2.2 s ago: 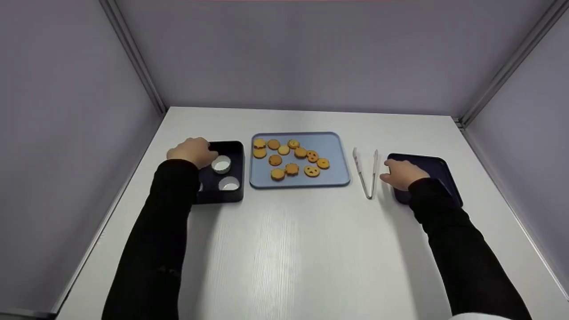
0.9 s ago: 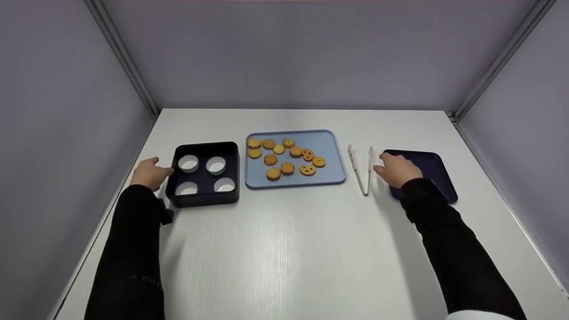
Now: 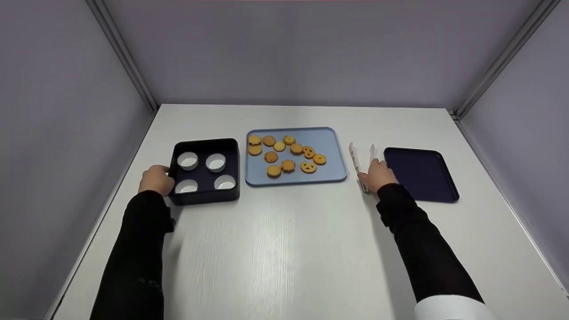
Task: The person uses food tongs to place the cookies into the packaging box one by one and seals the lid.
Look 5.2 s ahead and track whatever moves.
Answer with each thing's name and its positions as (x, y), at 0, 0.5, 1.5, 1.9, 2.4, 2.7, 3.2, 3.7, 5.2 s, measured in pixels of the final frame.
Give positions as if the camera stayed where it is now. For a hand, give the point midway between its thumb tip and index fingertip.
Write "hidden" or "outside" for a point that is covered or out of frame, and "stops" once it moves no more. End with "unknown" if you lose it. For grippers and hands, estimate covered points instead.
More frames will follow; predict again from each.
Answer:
dark square box with paper cups: (204, 172) (205, 175) (206, 192) (209, 204) (227, 223) (249, 225) (276, 224) (296, 225) (307, 225)
pale pink food tongs: (364, 167) (362, 165) (373, 158) (372, 157) (373, 153) (370, 152) (367, 152) (362, 153) (332, 166)
left hand: (166, 175) (168, 179) (167, 194) (169, 210) (188, 225) (210, 223) (236, 221) (256, 219) (266, 222)
right hand: (367, 168) (366, 168) (378, 167) (379, 161) (378, 160) (376, 160) (374, 159) (369, 162) (340, 173)

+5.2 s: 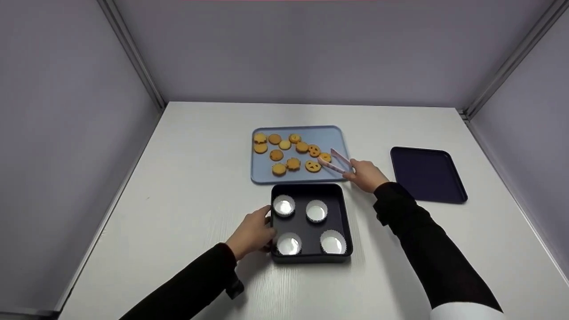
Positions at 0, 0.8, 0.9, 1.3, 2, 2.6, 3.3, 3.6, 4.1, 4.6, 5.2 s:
pale pink food tongs: (338, 164) (339, 163) (341, 161) (338, 163) (331, 195) (335, 199) (332, 201) (330, 197) (331, 165) (329, 167) (325, 168)
round cookie with center dot: (325, 158) (327, 157) (328, 156) (321, 158) (313, 198) (316, 206) (313, 213) stops
right hand: (346, 172) (347, 170) (350, 171) (350, 170) (347, 196) (346, 198) (344, 199) (343, 195) (343, 170) (339, 170) (334, 172)

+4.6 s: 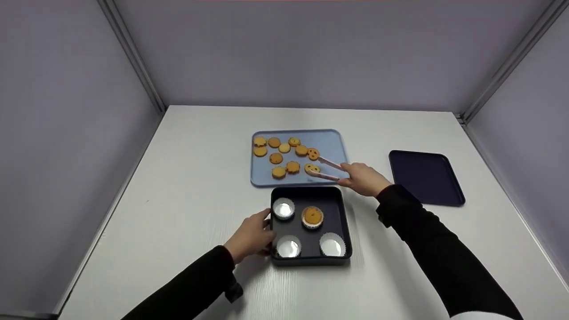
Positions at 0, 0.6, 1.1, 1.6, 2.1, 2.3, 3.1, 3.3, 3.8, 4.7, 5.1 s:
pale pink food tongs: (328, 170) (324, 171) (325, 171) (329, 167) (320, 168) (314, 176) (300, 198) (301, 199) (301, 201) (303, 188) (306, 171)
round smiley face cookie: (312, 169) (312, 169) (314, 168) (316, 163) (304, 163) (298, 173) (284, 200) (284, 202) (283, 206) stops
right hand: (338, 174) (333, 176) (334, 175) (339, 173) (331, 173) (327, 179) (316, 201) (316, 202) (316, 204) (315, 189) (317, 176)

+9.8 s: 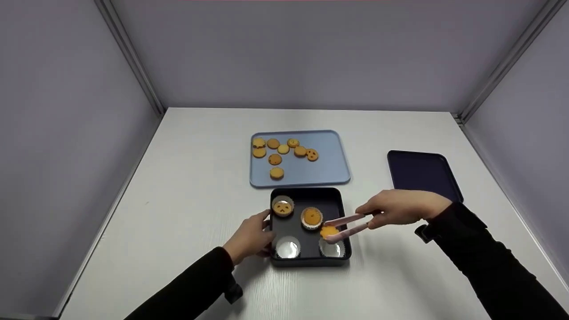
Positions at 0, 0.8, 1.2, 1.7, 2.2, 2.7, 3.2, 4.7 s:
pale pink food tongs: (348, 226) (347, 235) (347, 234) (347, 226) (343, 215) (334, 198) (321, 176) (293, 175)
scalloped golden cookie: (329, 232) (331, 241) stops
right hand: (368, 227) (363, 234) (362, 234) (363, 227) (358, 215) (347, 196) (334, 178) (304, 182)

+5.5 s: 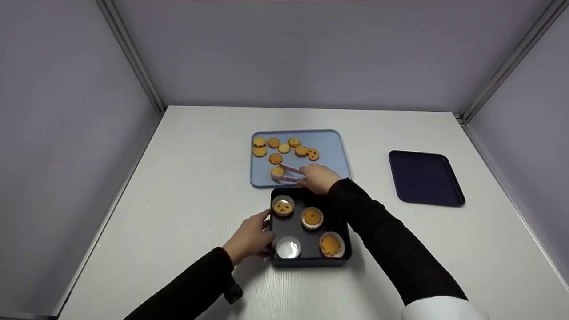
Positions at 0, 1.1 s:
pale pink food tongs: (292, 175) (306, 161)
scalloped golden cookie: (277, 172) (291, 158)
right hand: (299, 181) (314, 167)

